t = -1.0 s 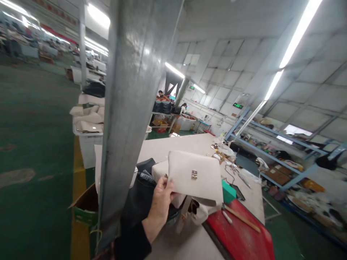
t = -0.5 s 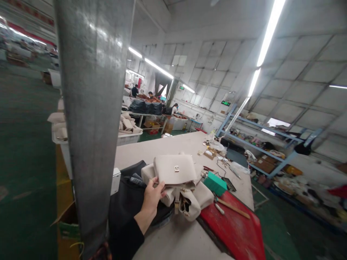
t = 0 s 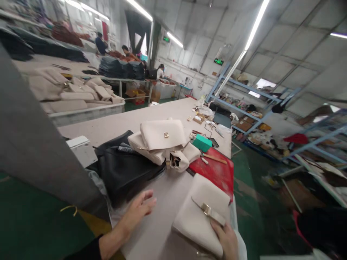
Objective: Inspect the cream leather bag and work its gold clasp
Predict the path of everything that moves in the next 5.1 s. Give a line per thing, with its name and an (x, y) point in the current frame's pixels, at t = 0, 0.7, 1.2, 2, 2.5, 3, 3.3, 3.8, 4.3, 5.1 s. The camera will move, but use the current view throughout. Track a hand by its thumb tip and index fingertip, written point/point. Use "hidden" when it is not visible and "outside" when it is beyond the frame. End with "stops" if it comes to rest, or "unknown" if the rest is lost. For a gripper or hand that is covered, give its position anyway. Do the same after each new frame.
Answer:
cream leather bag with gold-clasp strap: (202, 214) (164, 229) (151, 233) (148, 230) (157, 224) (158, 218) (158, 213) (161, 214) (162, 216) (157, 221)
left hand: (156, 197)/(154, 192) (146, 220)/(157, 226) (144, 237)/(162, 249) (141, 214)/(156, 235) (137, 216)/(149, 217) (137, 216)/(143, 196) (137, 215)/(143, 194) (133, 225)/(141, 192) (137, 221)/(141, 197) (137, 218)/(144, 209)
right hand: (214, 219)/(216, 216) (194, 229)/(188, 213) (180, 233)/(180, 215) (174, 229)/(173, 214) (185, 217)/(176, 213) (185, 218)/(192, 204) (179, 225)/(185, 212) (172, 229)/(175, 226) (171, 232)/(173, 234) (180, 229)/(181, 221)

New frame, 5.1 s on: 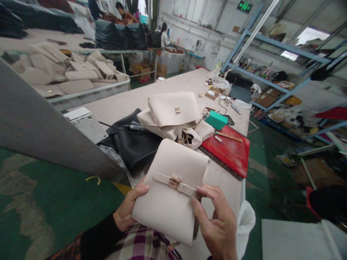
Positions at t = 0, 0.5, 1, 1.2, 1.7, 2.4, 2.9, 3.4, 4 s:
cream leather bag with gold-clasp strap: (171, 191) (161, 193) (169, 190) (172, 187) (172, 188) (166, 185) stops
left hand: (152, 187)/(159, 179) (149, 183)/(169, 196) (154, 185)/(166, 191) (154, 187)/(162, 188) (152, 193)/(153, 174) (151, 194)/(148, 172) (151, 193)/(150, 171) (151, 193)/(148, 172) (149, 196)/(146, 172)
right hand: (196, 199)/(197, 192) (196, 191)/(195, 183) (197, 190)/(196, 183) (201, 189)/(200, 182) (199, 199)/(201, 190) (186, 200)/(182, 199) (201, 196)/(208, 187) (209, 200)/(212, 190) (199, 199)/(206, 191)

